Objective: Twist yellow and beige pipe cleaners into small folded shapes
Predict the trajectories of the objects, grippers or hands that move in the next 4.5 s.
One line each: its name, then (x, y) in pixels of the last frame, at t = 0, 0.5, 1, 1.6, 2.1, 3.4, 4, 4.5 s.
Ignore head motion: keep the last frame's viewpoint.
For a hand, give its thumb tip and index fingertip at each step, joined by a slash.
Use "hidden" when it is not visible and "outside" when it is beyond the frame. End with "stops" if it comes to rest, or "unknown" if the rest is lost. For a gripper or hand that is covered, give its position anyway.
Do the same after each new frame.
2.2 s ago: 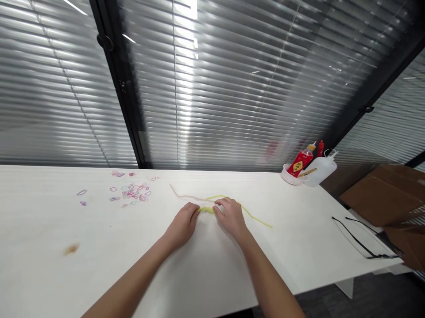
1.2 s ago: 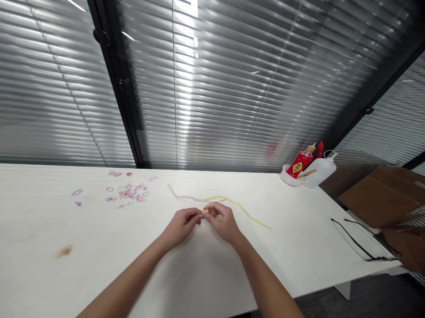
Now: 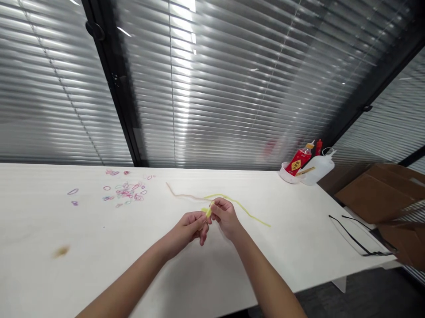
small folded yellow pipe cleaner: (209, 214) (206, 219) (193, 201) (192, 209) (193, 211) hidden hidden hidden
beige pipe cleaner: (189, 195) (189, 195) (189, 195) (189, 195) (189, 195) (189, 195) (195, 200) (195, 203)
left hand: (207, 215)/(209, 226) (206, 217)/(206, 228) (194, 203)/(198, 202) (193, 218)/(197, 202) (196, 216)/(198, 204) (3, 207)/outside (181, 199)/(183, 196) (181, 204)/(186, 202)
right hand: (210, 206)/(211, 208) (210, 208)/(209, 210) (213, 216)/(212, 209) (207, 205)/(209, 205) (203, 211)/(202, 210) (205, 211)/(203, 211) (223, 203)/(221, 200) (222, 202)/(219, 199)

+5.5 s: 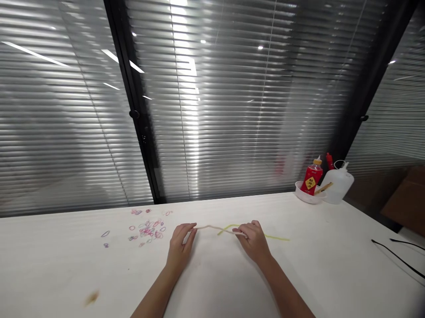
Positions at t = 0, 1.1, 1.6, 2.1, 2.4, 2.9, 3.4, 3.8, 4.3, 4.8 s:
beige pipe cleaner: (214, 227) (218, 217) (216, 216) (219, 214) (221, 207) (216, 196) (211, 203) (208, 208) stops
left hand: (194, 232)/(197, 226) (192, 229)/(194, 226) (191, 228)/(194, 223) (187, 228)/(189, 220) (193, 229)/(195, 223) (203, 233)/(200, 229) (214, 243)/(212, 244) (217, 247)/(215, 248) (218, 249)/(216, 250) (215, 246)/(213, 247)
right hand: (235, 229)/(240, 238) (242, 224)/(244, 231) (243, 228)/(247, 230) (253, 221)/(253, 220) (257, 215)/(249, 211) (238, 224)/(236, 221) (225, 240)/(225, 240) (222, 248)/(223, 247) (220, 249)/(221, 248) (220, 248)/(217, 249)

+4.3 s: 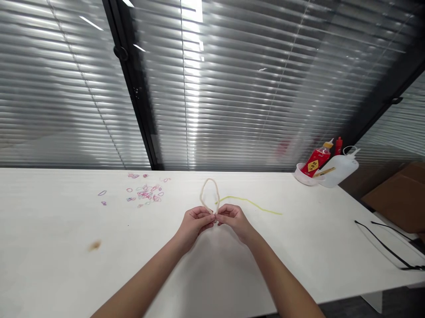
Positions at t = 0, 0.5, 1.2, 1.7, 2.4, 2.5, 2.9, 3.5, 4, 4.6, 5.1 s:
beige pipe cleaner: (210, 180) (208, 178) (204, 179) (198, 188) (216, 195) (217, 196) (220, 202) (209, 220) (210, 225) stops
left hand: (215, 217)/(212, 217) (212, 214)/(209, 214) (211, 212)/(211, 214) (212, 213)/(215, 218) (210, 218)/(215, 221) (210, 219)/(214, 222) (210, 220)/(212, 225) (207, 206)/(210, 202) (203, 203)/(204, 201) (199, 200)/(201, 202) (198, 200)/(198, 204)
right hand: (217, 217)/(217, 216) (216, 216)/(213, 216) (215, 217)/(208, 211) (215, 218)/(208, 205) (213, 212)/(213, 207) (215, 210)/(214, 207) (219, 206)/(217, 213) (208, 216)/(208, 227) stops

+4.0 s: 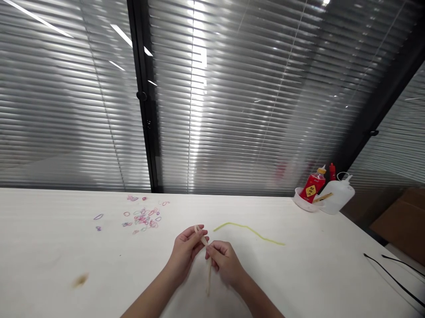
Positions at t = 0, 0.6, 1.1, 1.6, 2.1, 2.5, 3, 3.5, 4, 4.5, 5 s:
beige pipe cleaner: (209, 256) (210, 257) (210, 255) (216, 253) (207, 244) (203, 236) (204, 234) (203, 234) (204, 234) (205, 235) (210, 242)
left hand: (203, 230)/(204, 227) (199, 227)/(201, 229) (198, 226)/(198, 231) (203, 231)/(211, 229) (201, 229)/(203, 230) (193, 221)/(193, 220) (202, 229)/(204, 227) (202, 230)/(203, 230) (203, 229)/(205, 231) (203, 233)/(202, 231) (209, 238)/(213, 238)
right hand: (208, 245)/(208, 259) (207, 246)/(208, 259) (207, 245)/(207, 258) (212, 241)/(214, 256) (210, 244)/(208, 254) (215, 239)/(211, 239) (216, 237)/(211, 244) (216, 238)/(213, 242) (216, 240)/(217, 252) (209, 245)/(212, 233) (212, 247)/(209, 241)

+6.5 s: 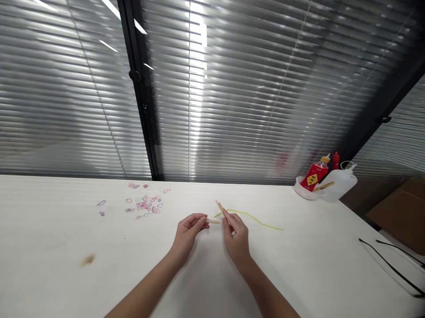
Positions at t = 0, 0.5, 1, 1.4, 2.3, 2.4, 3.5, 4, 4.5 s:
beige pipe cleaner: (221, 216) (211, 220) (208, 220) (208, 217) (209, 222) (209, 222) (207, 222) (204, 222) (203, 221)
long yellow pipe cleaner: (250, 215) (250, 215) (250, 215) (250, 215) (250, 215) (250, 215) (250, 215) (249, 212) (246, 207)
right hand: (225, 220)/(222, 208) (224, 225)/(213, 214) (218, 225)/(212, 216) (218, 219)/(213, 216) (213, 225)/(211, 226) (214, 225)/(212, 228) (214, 227)/(210, 235) (244, 213)/(240, 209) (248, 208)/(246, 210)

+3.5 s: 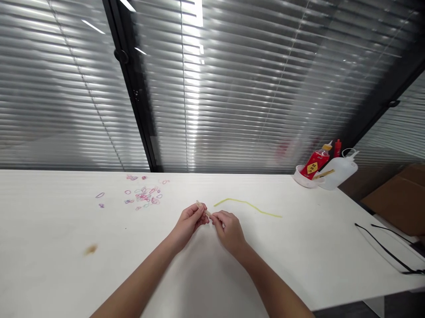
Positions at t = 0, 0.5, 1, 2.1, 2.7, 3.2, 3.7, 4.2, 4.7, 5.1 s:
long yellow pipe cleaner: (249, 203) (247, 202) (244, 196) (242, 195) (242, 196) (243, 196) (241, 198) (232, 198) (219, 198) (217, 199)
left hand: (205, 206)/(207, 211) (202, 204)/(201, 210) (199, 204)/(203, 210) (207, 210)/(209, 210) (209, 212)/(209, 212) (208, 213)/(209, 219) (205, 209)/(207, 215) (200, 205)/(202, 205) (199, 204)/(197, 198) (198, 204)/(196, 198)
right hand: (213, 217)/(210, 224) (243, 202)/(239, 198) (246, 197)/(244, 200) (243, 193)/(243, 194) (244, 193)/(244, 193) (245, 193)/(248, 189) (244, 194)/(247, 188) (239, 198)/(235, 194) (238, 199)/(232, 196) (237, 201)/(230, 198)

